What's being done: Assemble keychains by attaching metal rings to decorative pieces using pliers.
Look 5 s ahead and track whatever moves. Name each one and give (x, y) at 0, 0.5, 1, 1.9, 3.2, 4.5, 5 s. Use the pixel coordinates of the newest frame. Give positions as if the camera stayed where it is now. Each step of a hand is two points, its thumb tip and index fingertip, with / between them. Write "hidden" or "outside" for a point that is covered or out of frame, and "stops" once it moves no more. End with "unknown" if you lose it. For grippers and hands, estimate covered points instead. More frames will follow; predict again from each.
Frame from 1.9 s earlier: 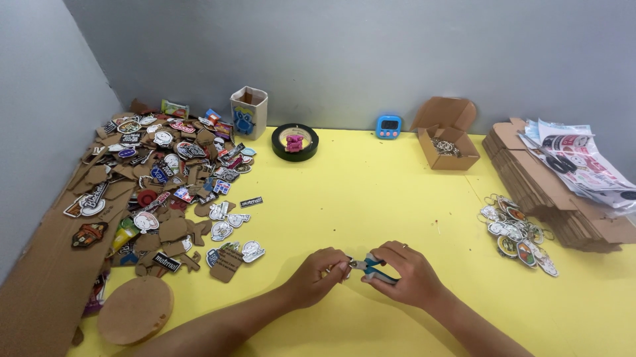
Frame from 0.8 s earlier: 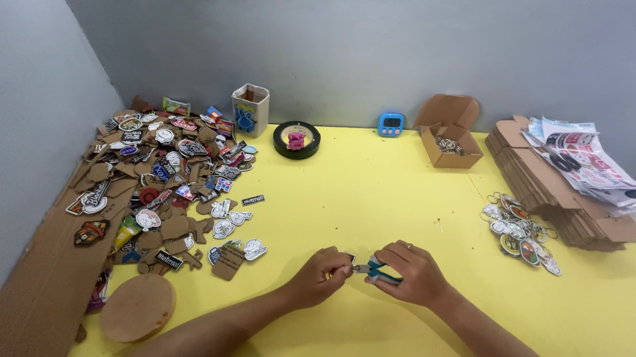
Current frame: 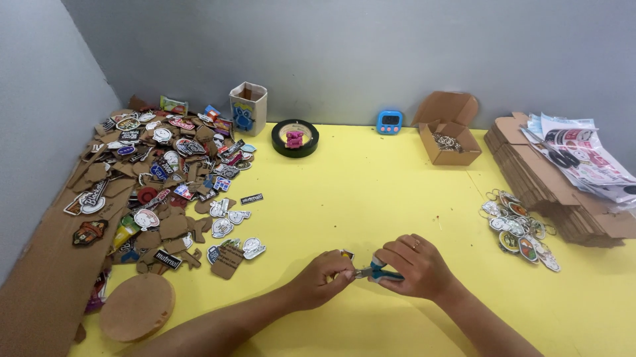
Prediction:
teal-handled pliers: (377, 273) (393, 233) (398, 233) stops
metal key ring with chain: hidden hidden hidden (354, 262) (355, 267) (366, 253) hidden
left hand: (352, 271)/(343, 283) (352, 268)/(348, 286) (356, 269)/(356, 285) (358, 267)/(347, 258) (357, 262)/(346, 257) (350, 269)/(340, 251) (349, 270)/(349, 253)
right hand: (371, 269)/(379, 257) (393, 241)/(395, 224) (366, 272)/(362, 262) (363, 267)/(360, 269) (362, 265)/(356, 261) (367, 253)/(367, 254) (361, 254)/(361, 256)

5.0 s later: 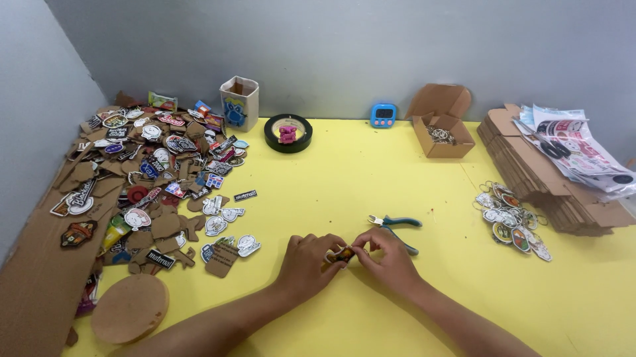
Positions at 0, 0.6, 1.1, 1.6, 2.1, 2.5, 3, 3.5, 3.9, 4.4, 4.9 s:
left hand: (343, 265)/(343, 248) (347, 262)/(343, 249) (346, 254)/(341, 255) (346, 257)/(342, 258) (343, 259)/(342, 262) (348, 260)/(341, 261) (349, 262)/(345, 262) (353, 268)/(345, 268) (350, 262)/(343, 261) (352, 267)/(345, 271) (353, 267)/(344, 269)

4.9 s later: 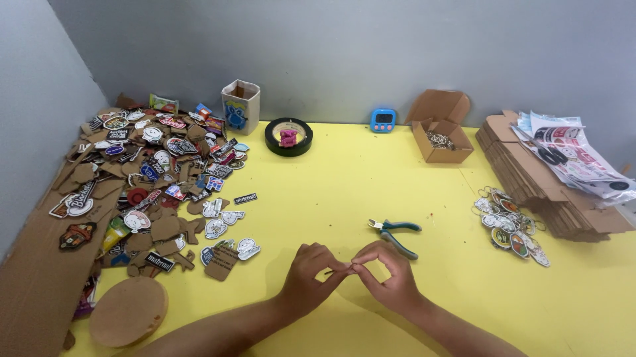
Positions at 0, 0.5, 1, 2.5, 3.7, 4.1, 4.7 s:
left hand: (353, 270)/(344, 272) (354, 272)/(343, 272) (356, 273)/(344, 274) (359, 282)/(347, 283) (358, 282)/(348, 279) (357, 274)/(352, 272) (353, 268)/(351, 270)
right hand: (355, 264)/(356, 266) (357, 262)/(360, 262) (355, 265)/(361, 265) (357, 272)/(359, 273) (359, 271)/(359, 273) (360, 270)/(358, 269) (370, 261)/(371, 238)

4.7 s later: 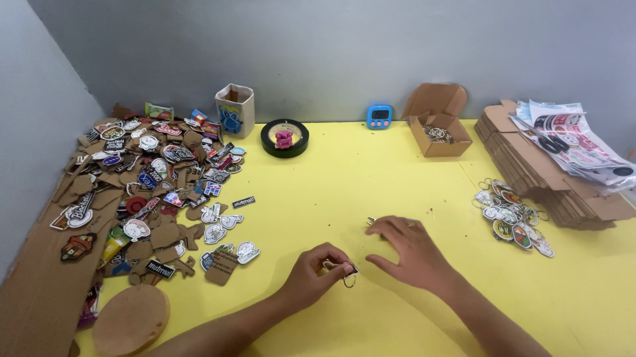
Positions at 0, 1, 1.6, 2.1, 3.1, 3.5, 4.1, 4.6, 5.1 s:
teal-handled pliers: (376, 223) (375, 262) (374, 264) (373, 267) stops
orange and black printed charm: (343, 269) (343, 271) (344, 274) (345, 277) (345, 281) stops
metal key ring with chain: (349, 281) (346, 283) (346, 287) (347, 290) (343, 291) stops
left hand: (350, 266)/(348, 267) (348, 264)/(348, 266) (350, 270)/(349, 270) (351, 273)/(349, 273) (350, 273)/(350, 277) stops
right hand: (368, 258)/(369, 235) (369, 279)/(369, 248) (366, 281)/(365, 252) (370, 285)/(365, 256) (369, 287)/(365, 256) (370, 288)/(366, 258) (372, 289)/(364, 259) (370, 290)/(369, 261) (373, 287)/(366, 255)

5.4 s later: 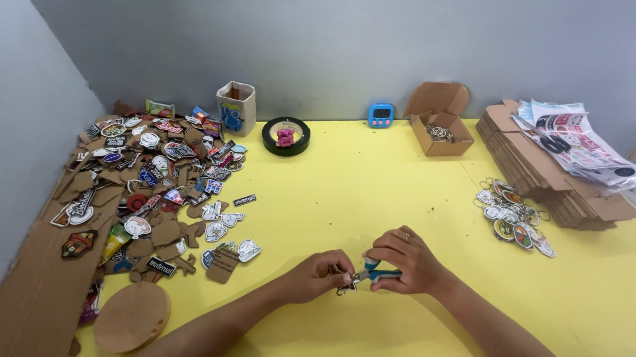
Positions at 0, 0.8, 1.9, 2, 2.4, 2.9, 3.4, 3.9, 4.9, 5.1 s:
teal-handled pliers: (376, 272) (375, 272) (376, 244) stops
orange and black printed charm: (346, 283) (346, 283) (340, 267) (339, 266) (339, 265) (350, 262) (494, 210) hidden hidden hidden
metal key ring with chain: (341, 292) (340, 291) (346, 281) (347, 282) (364, 262) (366, 247) (498, 195) hidden hidden hidden
left hand: (350, 278)/(350, 279) (350, 278)/(351, 280) (349, 265)/(347, 266) (349, 263)/(347, 266) (352, 266)/(348, 266) (352, 269)/(340, 268) (348, 267)/(345, 271) (345, 268)/(348, 261) (169, 194)/(159, 176) (165, 187)/(159, 169)
right hand: (369, 287)/(367, 257) (368, 291)/(369, 259) (357, 274)/(363, 274) (349, 282)/(349, 287) (370, 264)/(370, 266) (376, 238)/(378, 247) (494, 196)/(497, 202) (501, 198)/(500, 194) (403, 229)/(396, 223) (402, 229)/(396, 223)

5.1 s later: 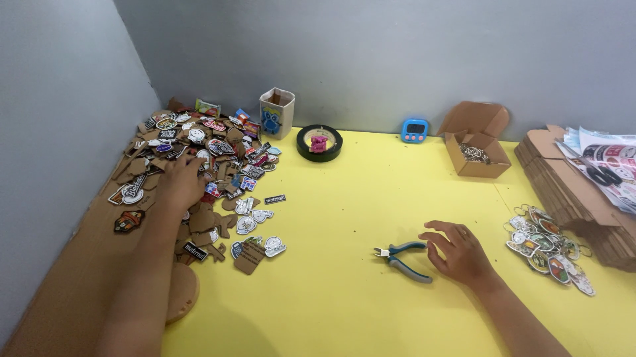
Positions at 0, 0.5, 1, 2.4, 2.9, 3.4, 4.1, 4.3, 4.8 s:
teal-handled pliers: (400, 257) (400, 257) (400, 257) (400, 257) (400, 257) (400, 257) (395, 253) (411, 246) (427, 244)
pale lilac printed charm: hidden hidden hidden hidden (213, 184) (263, 194) (349, 235) stops
left hand: (206, 177)/(202, 160) (193, 179)/(189, 159) (180, 214)/(173, 205) (216, 201)/(206, 187) (216, 194)/(208, 181) (259, 199)/(269, 177) (351, 236)/(351, 223) (345, 237)/(349, 226) (350, 239)/(349, 230)
right hand: (429, 244)/(424, 237) (430, 244)/(424, 237) (430, 244)/(425, 238) (431, 245)/(426, 240) (431, 245)/(426, 240) (431, 245)/(426, 240) (396, 268)/(389, 244) (412, 256)/(403, 240) (466, 225)/(471, 220)

